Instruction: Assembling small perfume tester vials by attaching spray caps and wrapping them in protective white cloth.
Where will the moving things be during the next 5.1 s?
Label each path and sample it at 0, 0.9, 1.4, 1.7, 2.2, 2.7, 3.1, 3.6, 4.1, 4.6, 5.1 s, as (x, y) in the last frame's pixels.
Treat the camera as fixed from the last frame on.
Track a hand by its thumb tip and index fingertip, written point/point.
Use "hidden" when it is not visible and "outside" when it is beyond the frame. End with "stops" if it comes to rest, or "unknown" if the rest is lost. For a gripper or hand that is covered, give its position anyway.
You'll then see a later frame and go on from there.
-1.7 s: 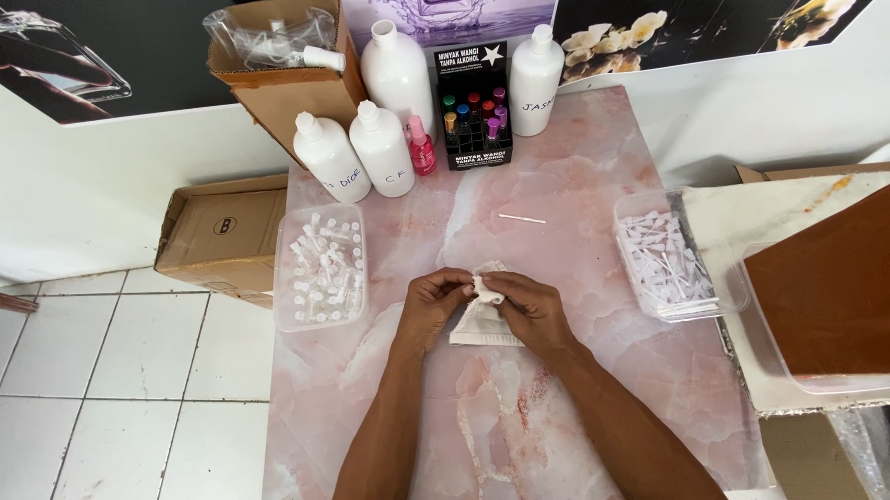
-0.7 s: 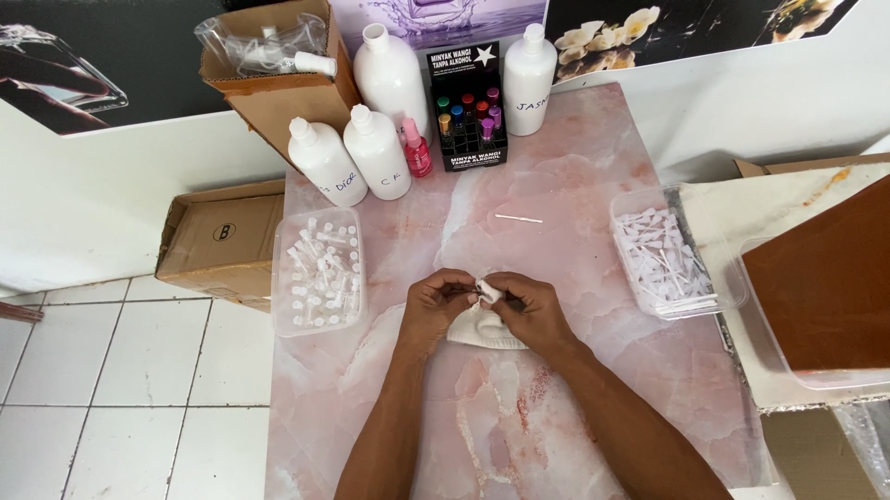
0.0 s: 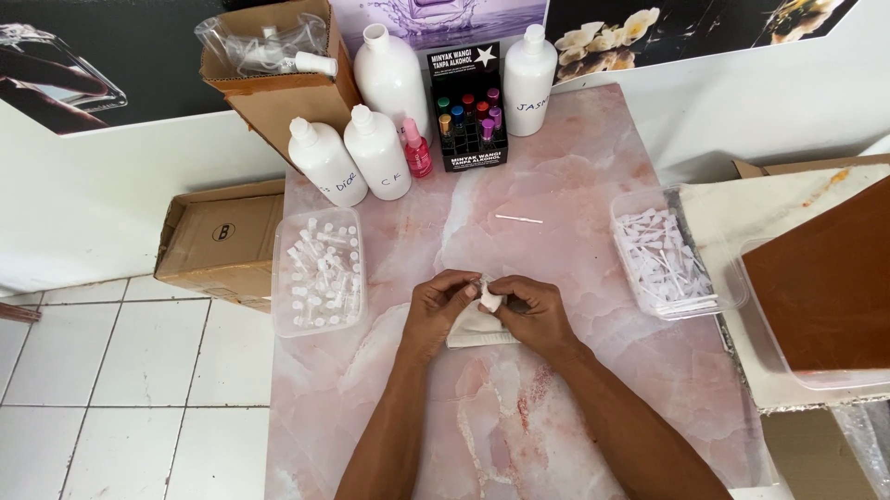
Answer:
white cloth: (481, 319) (493, 317) (475, 284) (471, 287) (518, 287) (496, 303) (520, 285) (481, 279) (482, 286) (474, 297) (482, 300)
small clear glass vial: (473, 286) hidden hidden hidden (469, 280) (467, 280) (452, 275) hidden hidden hidden hidden
left hand: (477, 287)/(480, 275) (492, 305)/(489, 284) (480, 288)/(473, 263) (485, 292)/(469, 263) (476, 284)/(462, 263) (476, 284)/(466, 274) (456, 275)/(447, 269) (479, 288)/(468, 278) (477, 286)/(467, 276) (477, 290)/(473, 275) (478, 282)/(482, 270)
right hand: (483, 304)/(485, 293) (500, 293)/(487, 288) (478, 295)/(477, 268) (491, 290)/(475, 277) (533, 254)/(530, 246) (491, 285)/(487, 281) (545, 252)/(539, 259) (494, 289)/(481, 291) (489, 287)/(489, 273) (482, 293)/(479, 273) (485, 290)/(483, 280)

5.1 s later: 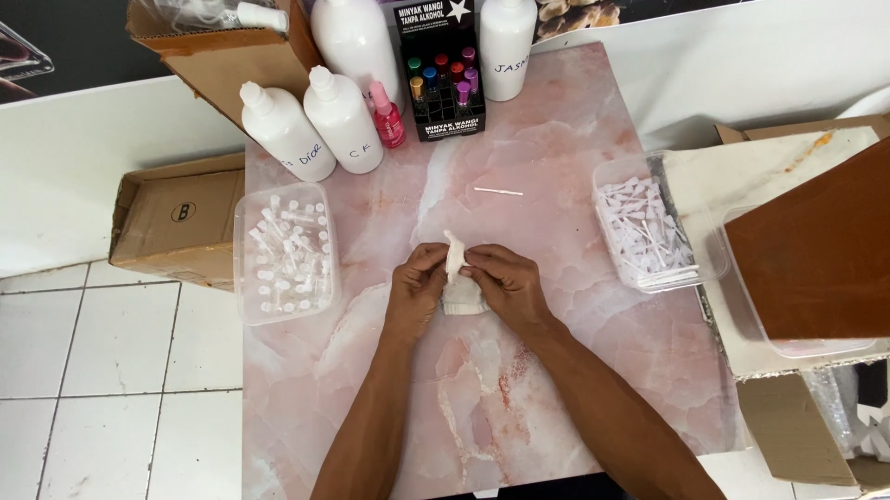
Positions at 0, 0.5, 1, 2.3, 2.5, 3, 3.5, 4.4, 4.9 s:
small clear glass vial: hidden hidden hidden (446, 257) (445, 254) (459, 268) (410, 244) (430, 254) (428, 251)
white cotton swab: (498, 190) (498, 190) (498, 190) (498, 190) (498, 190) (498, 190) (498, 190) (498, 190) (475, 239)
left hand: (455, 262)/(459, 248) (465, 275)/(461, 258) (455, 264)/(455, 238) (457, 262)/(449, 253) (451, 257)/(450, 247) (475, 276)/(464, 261) (422, 249)/(411, 235) (442, 258)/(435, 245) (438, 258)/(430, 240)
right hand: (462, 270)/(459, 259) (470, 262)/(466, 257) (463, 262)/(454, 248) (463, 266)/(452, 251) (463, 262)/(454, 263) (471, 255)/(468, 254) (457, 268)/(447, 272) (493, 206)/(495, 186) (478, 238)/(471, 236)

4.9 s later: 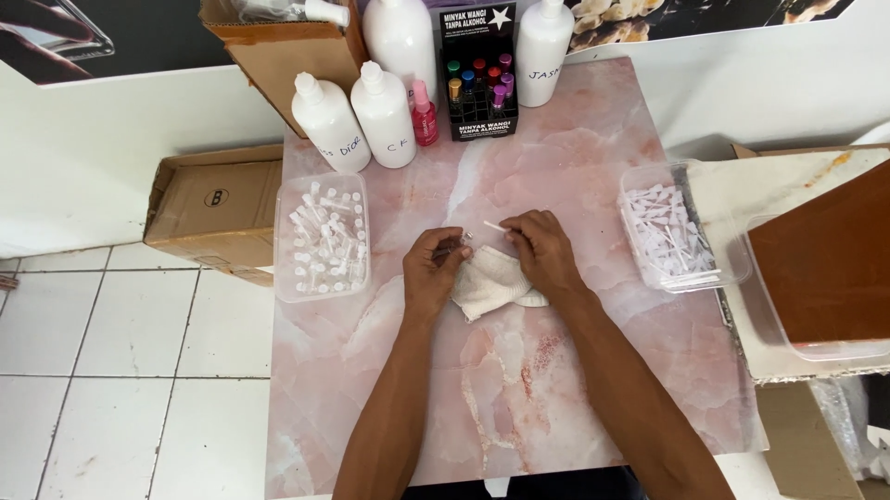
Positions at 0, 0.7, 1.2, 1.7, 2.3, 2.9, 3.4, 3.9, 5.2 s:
white cotton swab: (505, 232) (495, 241) (481, 242) (479, 237) (481, 239) (480, 237) (484, 241) (474, 239) (475, 248)
right hand: (508, 231)/(501, 229) (504, 238)/(497, 242) (490, 245)/(487, 240) (500, 238)/(493, 229) (497, 238)/(487, 233) (492, 240)/(489, 231) (501, 232)/(493, 237) (492, 239)/(484, 236) (489, 243)/(482, 247)

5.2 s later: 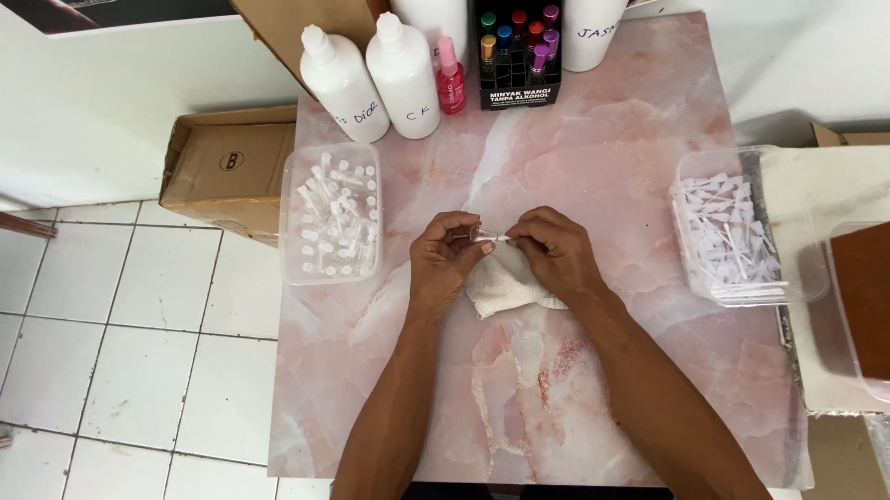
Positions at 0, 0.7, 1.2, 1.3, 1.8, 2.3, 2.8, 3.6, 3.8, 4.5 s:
white cotton swab: (498, 239) (499, 232) (505, 234) (504, 231) (504, 227) (523, 223) (529, 225) (531, 215) (524, 222) (528, 225)
left hand: (497, 245)/(479, 219) (495, 241)/(481, 220) (497, 243)/(487, 223) (497, 242)/(486, 224) (488, 236)/(478, 221) (498, 240)/(490, 226) (501, 241)/(493, 229) (478, 238)/(498, 233) (480, 241)/(500, 224) (506, 235)/(504, 237)
right hand: (515, 234)/(506, 238) (517, 228)/(506, 232) (517, 230)/(513, 233) (519, 230)/(514, 233) (520, 232)/(513, 231) (535, 221)/(539, 206) (546, 211)/(540, 206) (549, 213)/(558, 203) (539, 217)/(549, 205) (522, 230)/(541, 203)

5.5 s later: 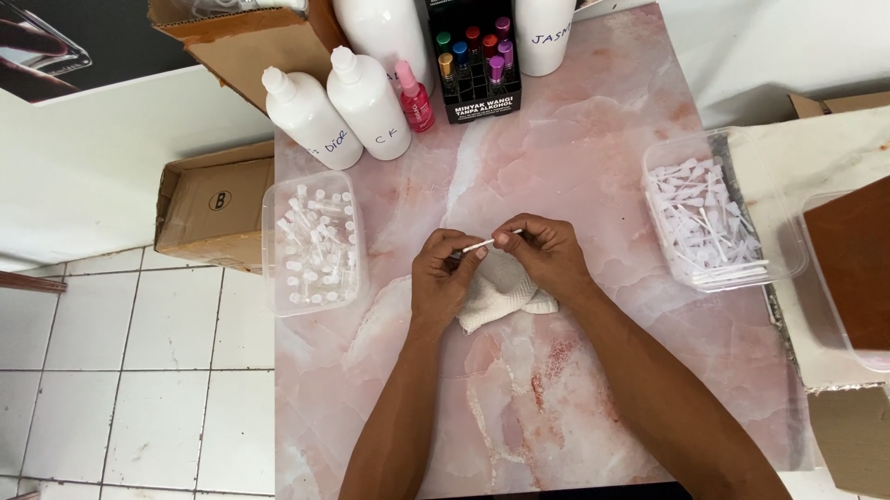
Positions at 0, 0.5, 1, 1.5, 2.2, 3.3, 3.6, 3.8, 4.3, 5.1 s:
left hand: (486, 250)/(484, 240) (470, 242)/(473, 233) (449, 250)/(463, 226) (466, 242)/(459, 227) (475, 243)/(461, 229) (475, 246)/(463, 231) (474, 247)/(461, 232) (474, 246)/(459, 233) stops

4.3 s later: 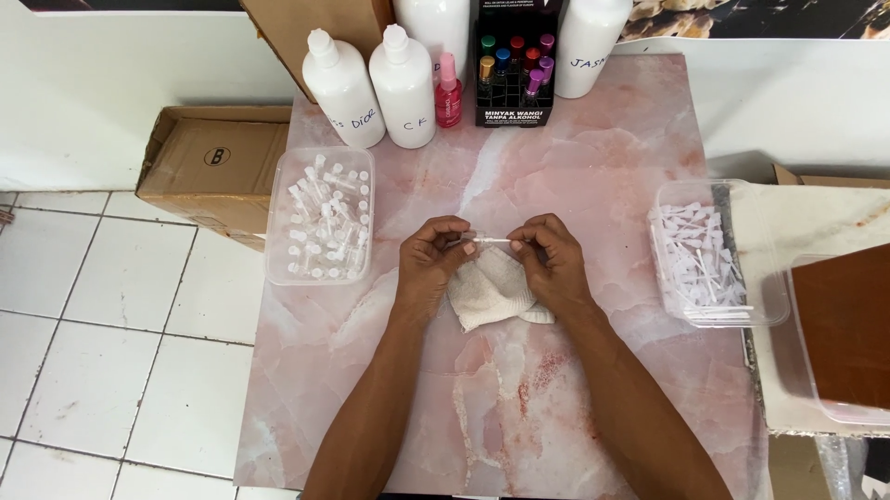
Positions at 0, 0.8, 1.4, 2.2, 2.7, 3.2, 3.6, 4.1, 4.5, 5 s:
left hand: (479, 247)/(470, 229) (480, 245)/(470, 229) (481, 248)/(474, 227) (483, 253)/(481, 233) (491, 256)/(481, 235) (497, 257)/(483, 229) (489, 250)/(476, 230) (486, 248)/(474, 228) (488, 248)/(475, 228) (480, 240)/(474, 225)

